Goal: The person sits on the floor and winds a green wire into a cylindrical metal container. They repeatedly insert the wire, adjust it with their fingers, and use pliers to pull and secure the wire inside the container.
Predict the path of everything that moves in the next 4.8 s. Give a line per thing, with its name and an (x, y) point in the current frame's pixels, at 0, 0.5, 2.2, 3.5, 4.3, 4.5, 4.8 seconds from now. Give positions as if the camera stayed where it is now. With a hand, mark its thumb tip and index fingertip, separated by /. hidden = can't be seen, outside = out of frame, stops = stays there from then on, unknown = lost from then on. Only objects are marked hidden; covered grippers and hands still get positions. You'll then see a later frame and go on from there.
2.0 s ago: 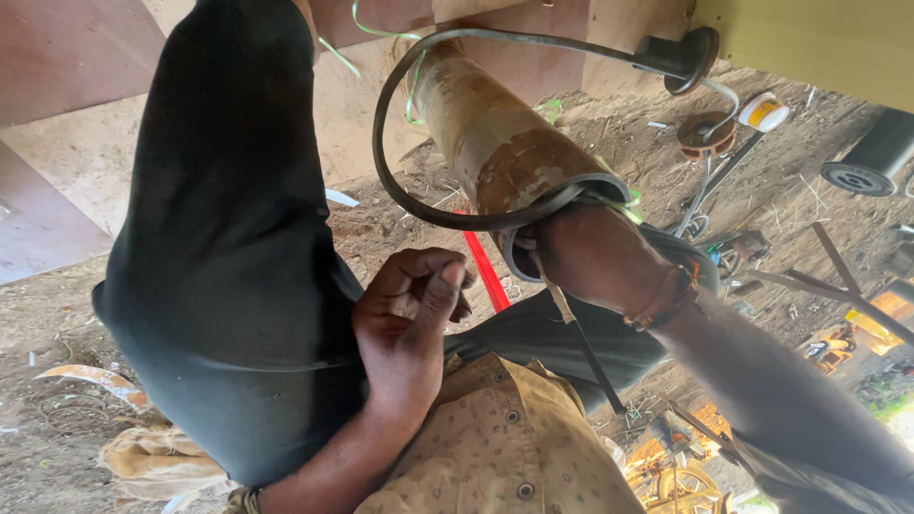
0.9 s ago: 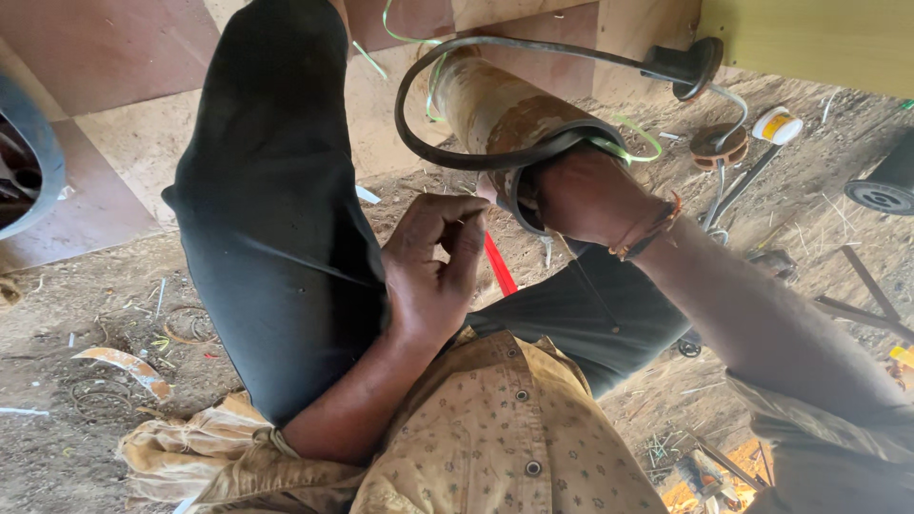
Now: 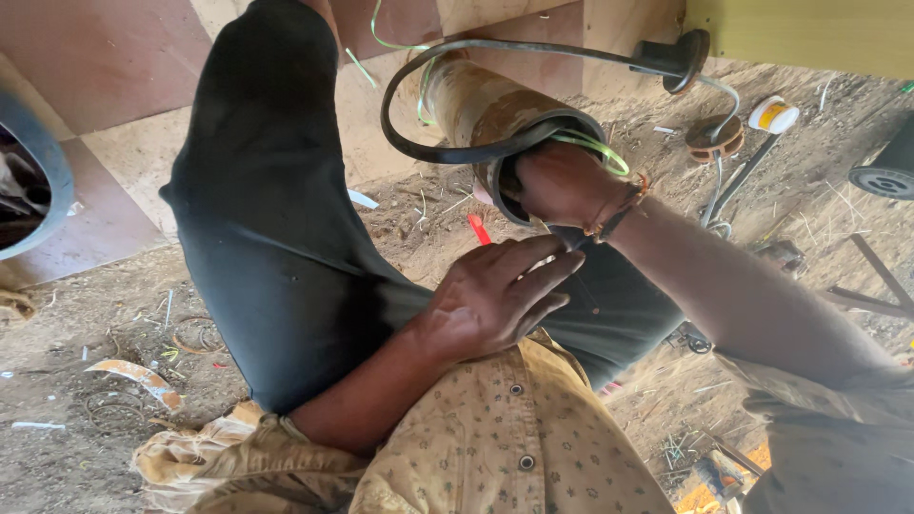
green plastic twine: (597, 147) (583, 142) (518, 208) (523, 205) (520, 213) (527, 211) (531, 217)
left hand: (557, 294)/(570, 252) (556, 270)/(582, 244) (503, 210)/(500, 219) (519, 219)/(504, 227) (506, 222)/(505, 225) (508, 249)/(507, 244) (506, 257)/(511, 253)

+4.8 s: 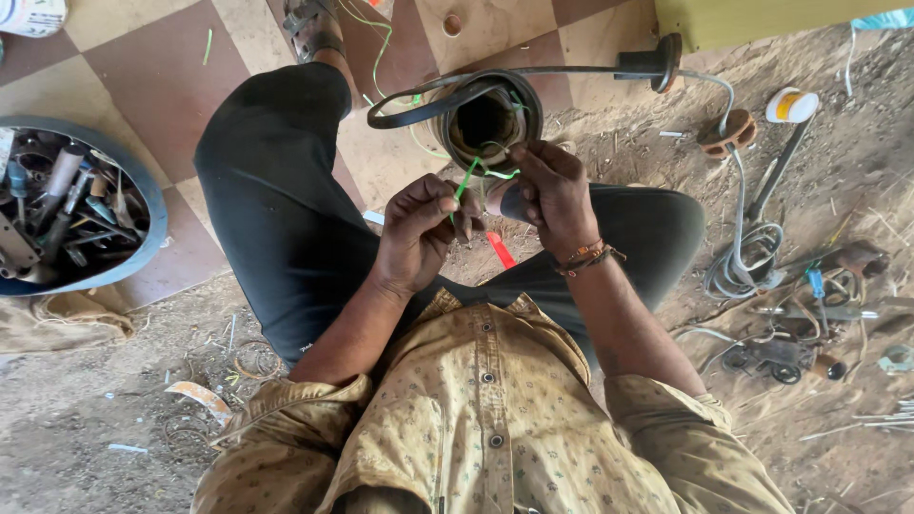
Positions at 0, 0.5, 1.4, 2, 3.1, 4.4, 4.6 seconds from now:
green plastic twine: (473, 170) (488, 160) (536, 203) (490, 124) (527, 191) (510, 186) (504, 191)
left hand: (446, 199)/(451, 196) (485, 174)/(484, 154) (465, 145)/(453, 141) (493, 136)/(492, 128) (484, 174)/(469, 164) (527, 134)/(510, 134) (500, 154)/(492, 143)
right hand: (514, 155)/(508, 160) (510, 161)/(499, 166) (607, 244)/(595, 257) (531, 182)/(542, 174) (649, 146)/(608, 166) (480, 210)/(485, 216) (478, 214)/(488, 222)

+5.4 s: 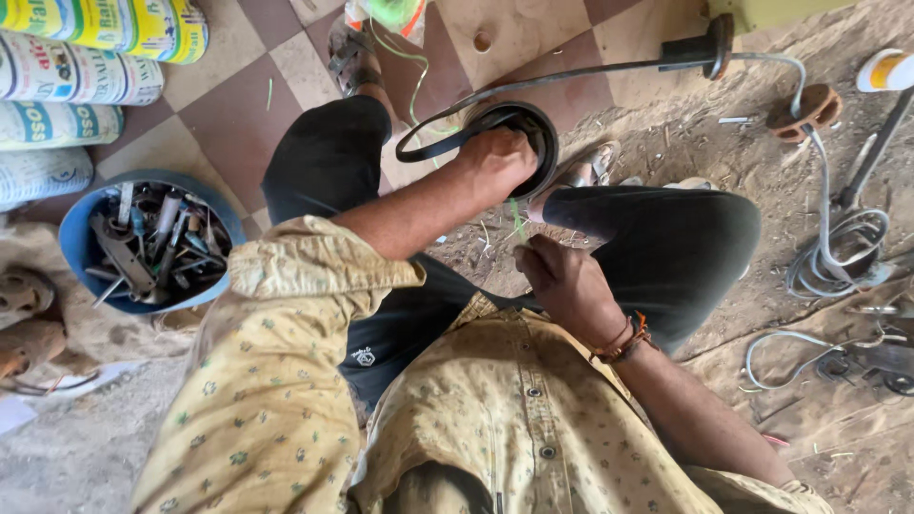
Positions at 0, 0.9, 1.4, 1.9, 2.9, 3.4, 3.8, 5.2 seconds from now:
green plastic twine: (516, 217) (526, 192) (559, 195) (514, 205) (502, 177) (542, 230) (514, 253) (590, 221)
left hand: (509, 163)/(513, 161) (508, 176)/(508, 192) (528, 163)/(519, 164) (562, 135)/(551, 136) (510, 175)/(497, 166) (519, 147)/(510, 147) (538, 143)/(527, 142) (477, 153)/(478, 154)
right hand: (517, 249)/(529, 260) (541, 168)/(547, 171) (569, 210)/(573, 205) (518, 225)/(527, 247) (500, 224)/(505, 218) (584, 303)/(592, 310) (534, 356)/(559, 373) (686, 266)/(663, 294)

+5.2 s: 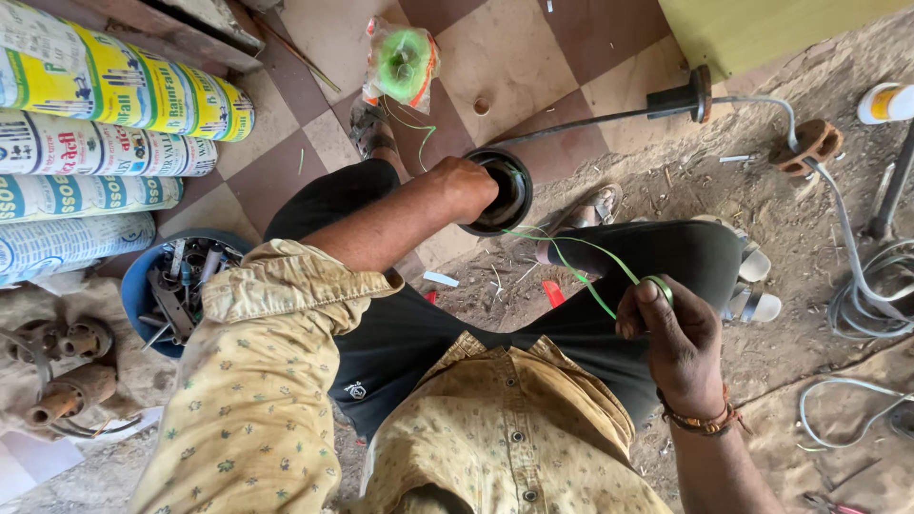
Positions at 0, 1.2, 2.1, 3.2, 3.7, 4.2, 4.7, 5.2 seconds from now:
green plastic twine: (568, 254) (505, 256) (517, 260) (509, 240) (501, 242) (488, 232) (463, 238) hidden
left hand: (469, 200)/(472, 201) (511, 315)/(515, 302) (514, 319)/(512, 313) (504, 270)/(479, 249) (513, 266)/(501, 269) (496, 272)/(491, 260) (426, 251)/(420, 246) unknown
right hand: (647, 287)/(632, 317) (484, 219)/(495, 220) (495, 228)/(499, 230) (516, 215)/(517, 214) (519, 221)/(523, 211) (506, 201)/(496, 182) outside outside

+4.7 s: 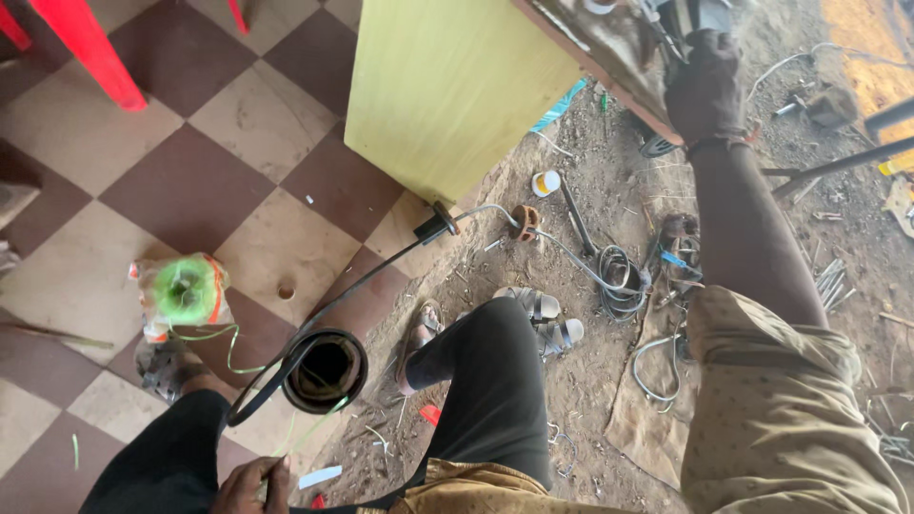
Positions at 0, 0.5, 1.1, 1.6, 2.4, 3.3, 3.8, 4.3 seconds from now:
green plastic twine: (317, 423) hidden hidden (381, 434) hidden hidden hidden hidden
metal scissors: (664, 34) (679, 71) (521, 361) (409, 429) (352, 421) (698, 110) hidden hidden
flat black power cable: (271, 368) (271, 368) (271, 368) (271, 368) (271, 368) (271, 368) (271, 368) (253, 376)
right hand: (682, 50)/(686, 28) (681, 125)/(675, 107) (526, 389)/(508, 364) (438, 472)/(414, 458) (374, 429)/(354, 444) (713, 86)/(743, 59) unknown

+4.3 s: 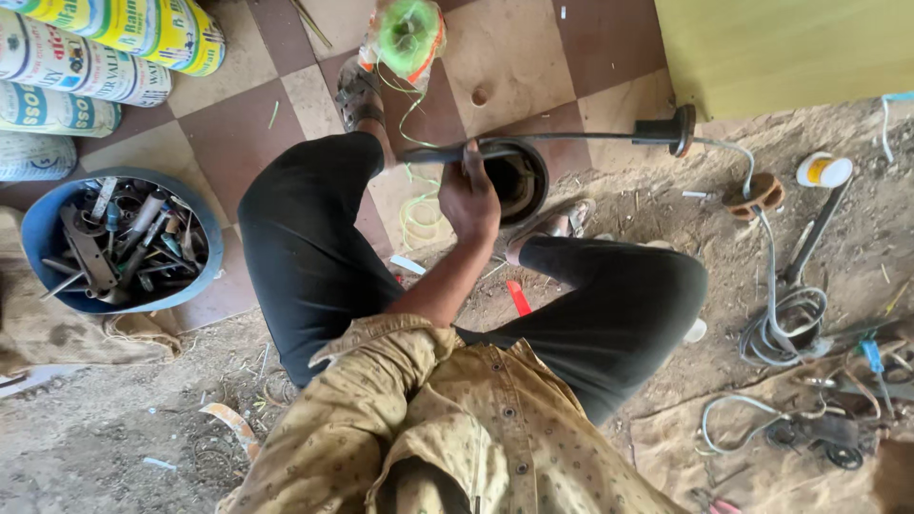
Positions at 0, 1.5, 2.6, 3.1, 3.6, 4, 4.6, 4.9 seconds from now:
thin black rod with taped tip: hidden hidden hidden hidden hidden (635, 178) (573, 174) (546, 204)
flat black power cable: (443, 153) (522, 137) (528, 206) stops
left hand: (476, 138)/(475, 142) (488, 97)/(490, 93) (358, 66)/(353, 66) (386, 75)/(380, 66) (426, 58)/(423, 47) (473, 193)/(489, 148) (439, 122)/(432, 94) (450, 144)/(444, 124)
right hand: (813, 113)/(827, 106) (538, 193)/(542, 177) (645, 131)/(653, 106) unknown

